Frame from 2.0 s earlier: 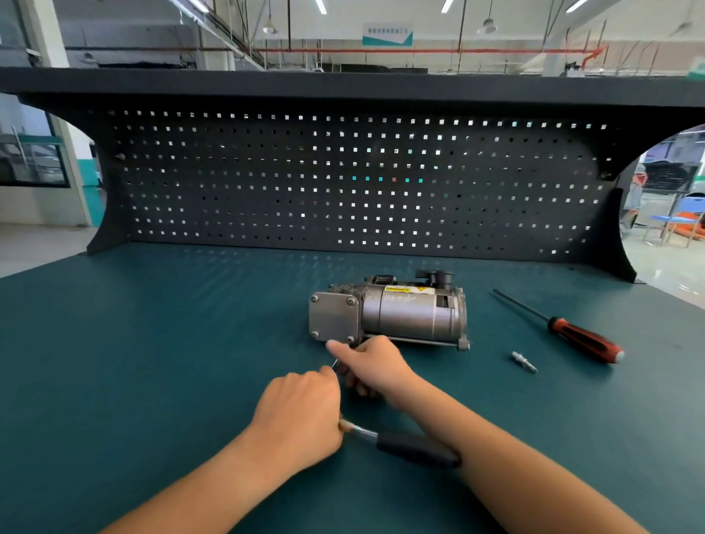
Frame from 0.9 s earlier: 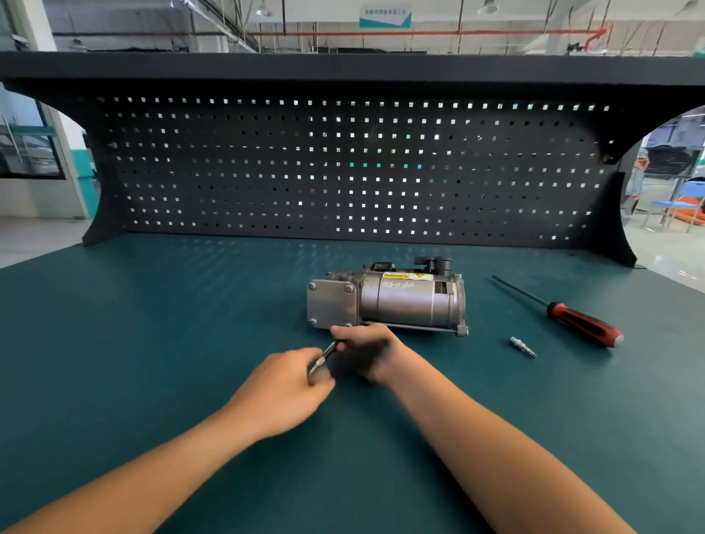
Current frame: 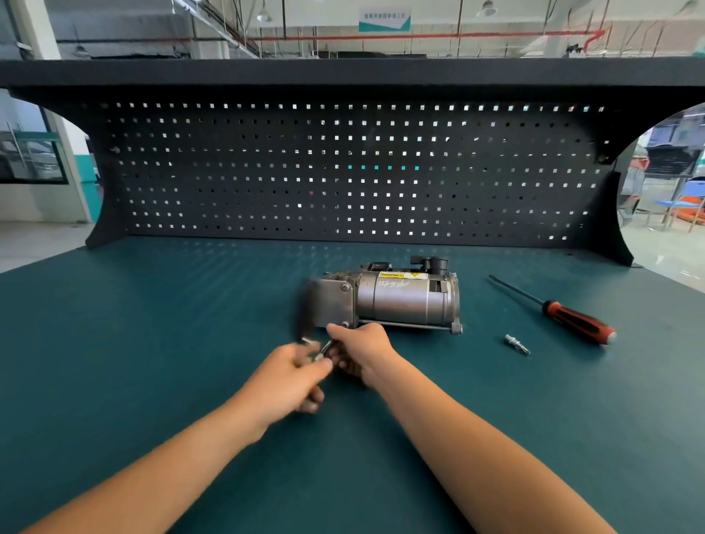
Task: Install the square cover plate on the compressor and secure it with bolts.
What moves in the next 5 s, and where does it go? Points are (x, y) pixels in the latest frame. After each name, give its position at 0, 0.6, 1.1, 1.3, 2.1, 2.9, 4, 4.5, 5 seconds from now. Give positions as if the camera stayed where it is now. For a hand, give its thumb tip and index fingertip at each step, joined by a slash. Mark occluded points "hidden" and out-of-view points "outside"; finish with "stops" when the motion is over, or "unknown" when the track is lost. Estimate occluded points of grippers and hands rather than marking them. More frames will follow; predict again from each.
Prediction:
ratchet wrench with black handle: (305, 341) (336, 380) (280, 328) (248, 371) (251, 343) (353, 402) (345, 383) (251, 359) (333, 388)
left hand: (325, 357)/(329, 354) (315, 367)/(318, 360) (330, 341)/(337, 358) (320, 353)/(338, 361) (317, 344)/(336, 358) (328, 377)/(320, 364) (327, 370)/(317, 370) (322, 349)/(323, 358) (322, 367)/(323, 353)
right hand: (324, 327)/(330, 343) (326, 325)/(330, 350) (325, 332)/(331, 345) (327, 329)/(332, 345) (328, 331)/(333, 346) (326, 333)/(330, 355) stops

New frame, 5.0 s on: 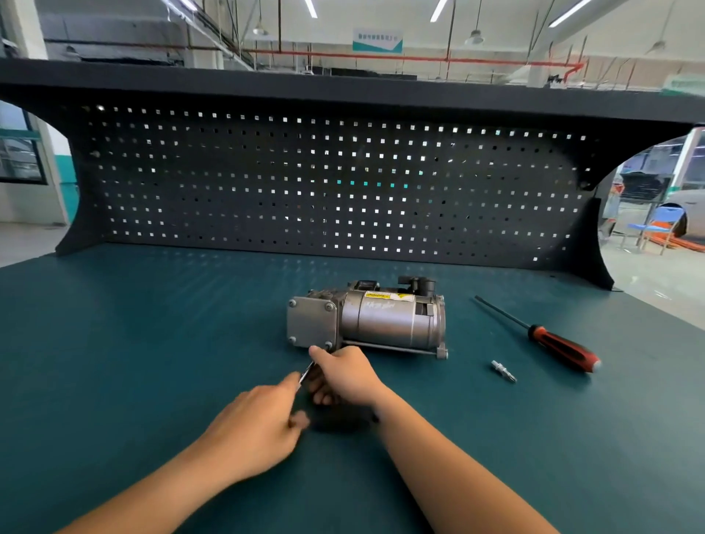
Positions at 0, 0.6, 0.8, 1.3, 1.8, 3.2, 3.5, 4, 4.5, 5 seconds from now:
ratchet wrench with black handle: (313, 418) (247, 351) (317, 453) (214, 379) (248, 357) (308, 373) (207, 389) (227, 356) (238, 357) (220, 349)
left hand: (301, 395)/(303, 379) (293, 386)/(309, 385) (289, 401)/(308, 350) (280, 352)/(305, 375) (299, 390)/(307, 392) (285, 389)/(282, 389) (275, 359)/(300, 363) (293, 397)/(328, 362) (303, 395)/(311, 367) (288, 385)/(306, 383)
right hand: (309, 349)/(309, 380) (310, 365)/(302, 368) (306, 357)/(304, 370) (310, 348)/(311, 355) (311, 348)/(313, 376) (375, 341)/(372, 281) (377, 348)/(374, 280) (381, 347)/(374, 284) (381, 347)/(373, 283) (381, 348)/(379, 286)

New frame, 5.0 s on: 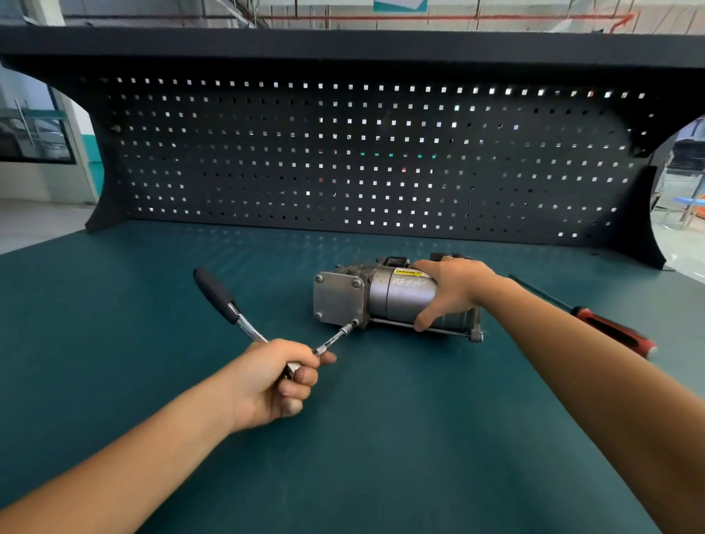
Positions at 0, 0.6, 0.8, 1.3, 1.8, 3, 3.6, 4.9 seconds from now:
ratchet wrench with black handle: (247, 327) (255, 335) (256, 326) (236, 324) (214, 332) (203, 336) (250, 332) (305, 361)
left hand: (317, 365)/(335, 362) (326, 374)/(344, 360) (313, 375)/(344, 327) (292, 375)/(326, 345) (279, 372)/(299, 357) (273, 360)/(294, 351) (289, 367)/(299, 340) (277, 351)/(265, 355)
right hand: (411, 327)/(408, 262) (412, 327)/(409, 262) (412, 326)/(409, 262) (416, 325)/(411, 263) (416, 325)/(410, 263) (417, 325)/(411, 262) (413, 322)/(414, 260) (344, 390)/(341, 307)

